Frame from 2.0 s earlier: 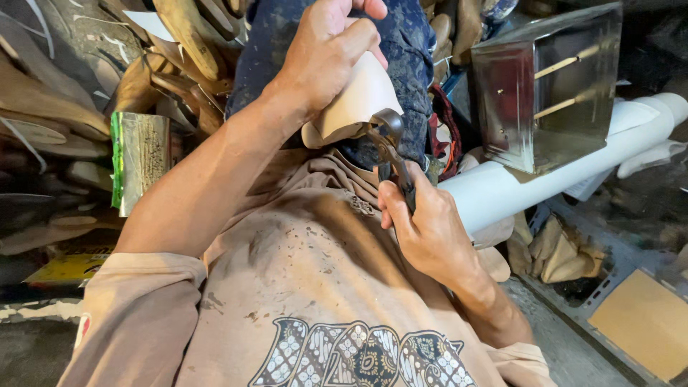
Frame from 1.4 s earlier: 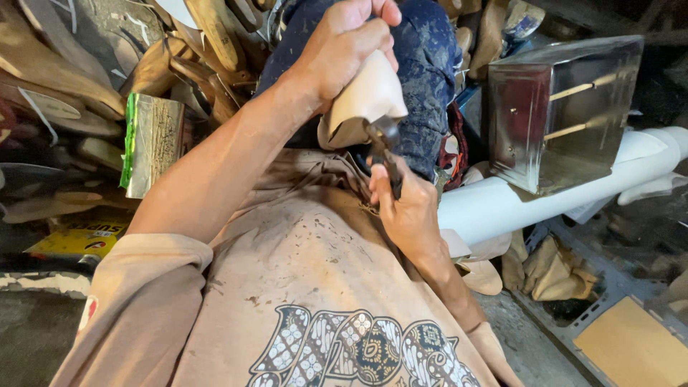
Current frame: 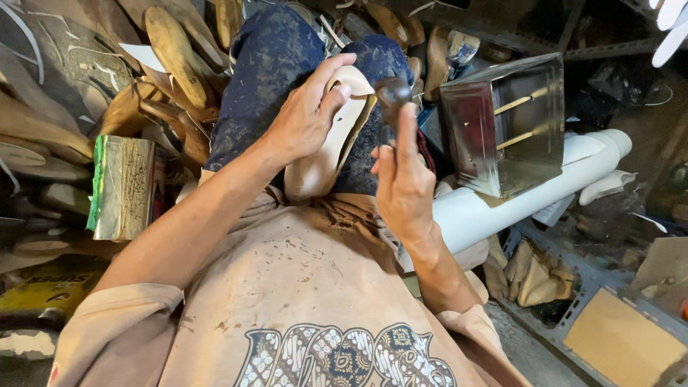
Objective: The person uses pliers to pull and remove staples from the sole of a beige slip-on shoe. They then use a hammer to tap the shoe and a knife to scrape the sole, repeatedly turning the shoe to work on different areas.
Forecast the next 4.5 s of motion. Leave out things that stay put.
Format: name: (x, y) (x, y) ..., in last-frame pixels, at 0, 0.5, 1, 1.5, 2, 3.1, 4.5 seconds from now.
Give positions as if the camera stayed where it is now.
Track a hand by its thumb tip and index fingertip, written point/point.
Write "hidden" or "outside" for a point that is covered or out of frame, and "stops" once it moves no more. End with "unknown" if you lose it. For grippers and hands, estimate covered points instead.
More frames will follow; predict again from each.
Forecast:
beige slip-on shoe on a wooden last: (331, 134) (324, 139) (356, 89) (337, 122) (333, 97) (325, 93) (284, 115)
dark metal pliers: (391, 118) (368, 124) (408, 168) (415, 178) (371, 166) (362, 137) (385, 215)
left hand: (342, 89)/(353, 60) (334, 122)/(340, 60) (335, 113)/(337, 51) (295, 140)/(298, 105) (313, 130)/(308, 81) (319, 120)/(320, 76) (271, 149)/(268, 115)
right hand: (383, 153)/(403, 114) (375, 149)/(388, 112) (391, 187)/(395, 168) (400, 196)/(395, 184) (369, 188)/(359, 168) (363, 166)/(364, 167) (379, 232)/(372, 215)

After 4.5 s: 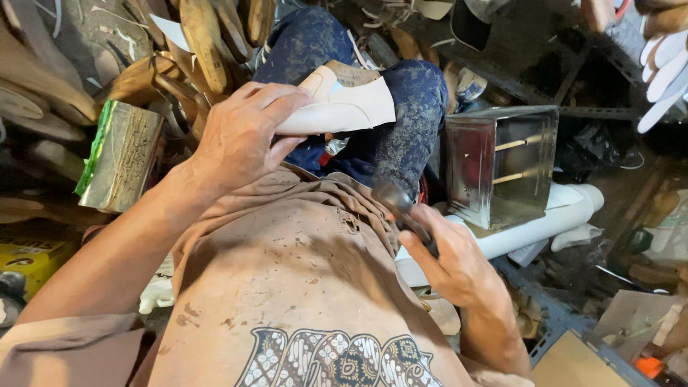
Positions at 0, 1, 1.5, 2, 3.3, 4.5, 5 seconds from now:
beige slip-on shoe on a wooden last: (323, 104) (329, 126) (331, 132) (332, 129) (349, 106) (353, 97) (353, 78)
dark metal pliers: (406, 215) (375, 226) (375, 226) (375, 226) (402, 223) (364, 153) (366, 128)
left hand: (301, 135)/(308, 101) (309, 110)/(313, 94) (328, 96)/(326, 103) (320, 89)/(316, 108) (311, 134)/(320, 92) (326, 131)/(335, 88) (319, 104)/(336, 53)
right hand: (398, 231)/(390, 215) (388, 220)/(393, 192) (357, 109)/(352, 104) (365, 111)/(352, 86) (407, 217)/(390, 206) (365, 182)/(368, 187) (365, 147)/(361, 145)

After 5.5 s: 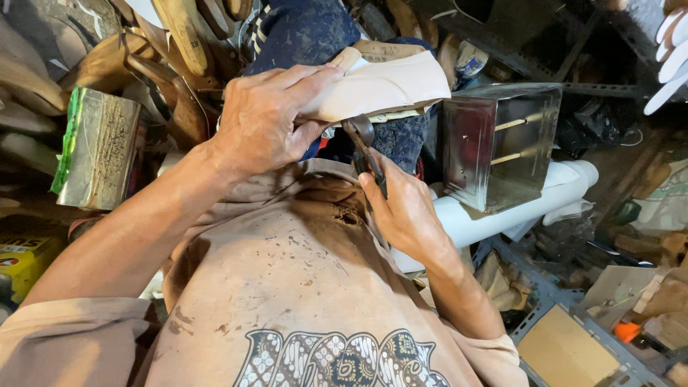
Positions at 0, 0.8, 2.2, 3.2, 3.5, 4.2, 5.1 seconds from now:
beige slip-on shoe on a wooden last: (355, 86) (351, 76) (359, 76) (347, 96) (340, 96) (343, 100) (351, 91)
dark metal pliers: (364, 153) (365, 132) (363, 110) (365, 144) (373, 136) (366, 146) (372, 132)
left hand: (316, 123)/(338, 68) (324, 98)/(333, 47) (340, 93)/(340, 56) (313, 129)/(317, 91) (307, 116)/(316, 78) (305, 123)/(315, 81) (323, 108)/(318, 73)
right hand: (365, 177)/(365, 155) (361, 143)/(362, 129) (368, 139)/(383, 107) (370, 176)/(383, 176) (370, 159)/(375, 146) (358, 159)/(364, 161) (372, 150)/(378, 142)

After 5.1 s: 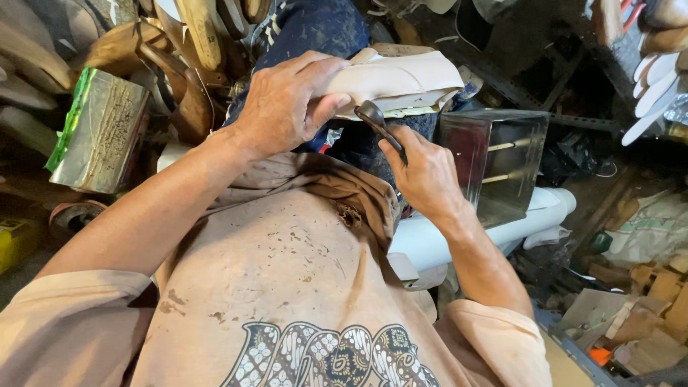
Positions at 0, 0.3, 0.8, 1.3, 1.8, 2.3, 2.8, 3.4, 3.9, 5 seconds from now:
beige slip-on shoe on a wooden last: (374, 83) (379, 81) (372, 91) (344, 118) (350, 122) (346, 114) (335, 113) (336, 107) (335, 111) (328, 112)
dark metal pliers: (382, 131) (369, 143) (368, 196) stops
cobbler's hammer with wooden handle: (607, 20) (607, 20) (607, 20) outside (450, 144) (413, 131) (412, 130) (429, 129) (394, 135) (380, 121)
left hand: (346, 96)/(343, 63) (350, 105)/(352, 68) (355, 92)/(349, 67) (342, 101)/(331, 93) (338, 131)/(334, 100) (331, 123)/(330, 94) (326, 128)/(326, 88) (325, 128)/(328, 86) (323, 126)/(325, 85) (320, 125)/(323, 87)
right hand: (385, 144)/(391, 138) (369, 150)/(370, 157) (436, 177)/(436, 152) outside (425, 149)/(406, 165) (392, 141)/(386, 141) (395, 140)/(387, 133) (387, 135)/(375, 148) (342, 128)/(337, 122) (372, 138)/(365, 153)

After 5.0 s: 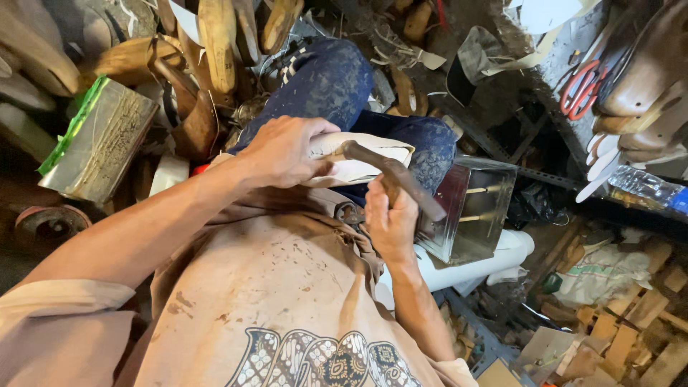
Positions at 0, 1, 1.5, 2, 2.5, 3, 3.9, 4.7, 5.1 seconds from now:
beige slip-on shoe on a wooden last: (342, 158) (348, 162) (356, 161) (382, 147) (383, 160) (414, 140) (412, 136) (386, 164) (384, 165)
cobbler's hammer with wooden handle: (394, 177) (364, 221) (455, 152) (589, 61) (672, 158) stops
left hand: (335, 169)/(339, 135) (347, 183)/(350, 157) (340, 180)/(344, 146) (353, 173)/(368, 133) (348, 174)/(353, 158) (388, 190)/(403, 145) (377, 90)/(452, 104) (392, 143)/(408, 144) (380, 131)/(414, 141)
right hand: (379, 185)/(371, 198) (368, 193)/(377, 184) (436, 146)/(432, 135) (562, 65)/(581, 52) (443, 184)/(466, 135) (391, 253)/(406, 215) (408, 223)/(408, 208) (373, 214)/(422, 165) (402, 205)/(413, 167)

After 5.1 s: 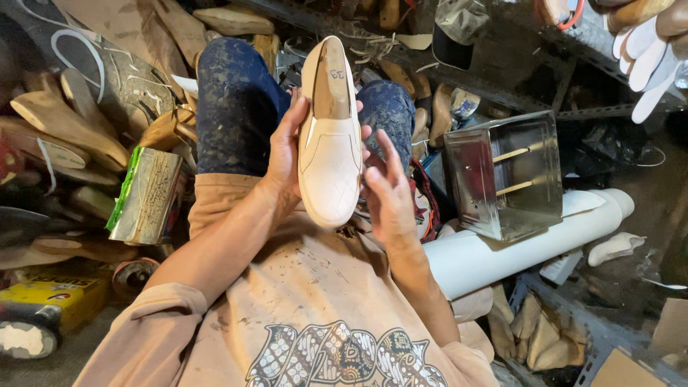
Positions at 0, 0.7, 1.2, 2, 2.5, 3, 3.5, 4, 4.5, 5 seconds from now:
beige slip-on shoe on a wooden last: (329, 134) (327, 110) (348, 113) (342, 106) (341, 109) (343, 107) (354, 110) (333, 99) (331, 107) (331, 117)
cobbler's hammer with wooden handle: (553, 12) (553, 12) (537, 36) (519, 63) (510, 87) (487, 155) (492, 148) outside outside outside
left hand: (309, 102)/(351, 104) (300, 122)/(318, 102) (348, 152)/(355, 100) (354, 135)/(352, 111) (358, 138)/(352, 108) (353, 145)/(355, 103) (360, 174)/(359, 147) (311, 97)/(343, 84) (298, 73)/(347, 72) (291, 82)/(349, 78)
right hand: (370, 171)/(382, 136) (461, 112)/(461, 96) unknown

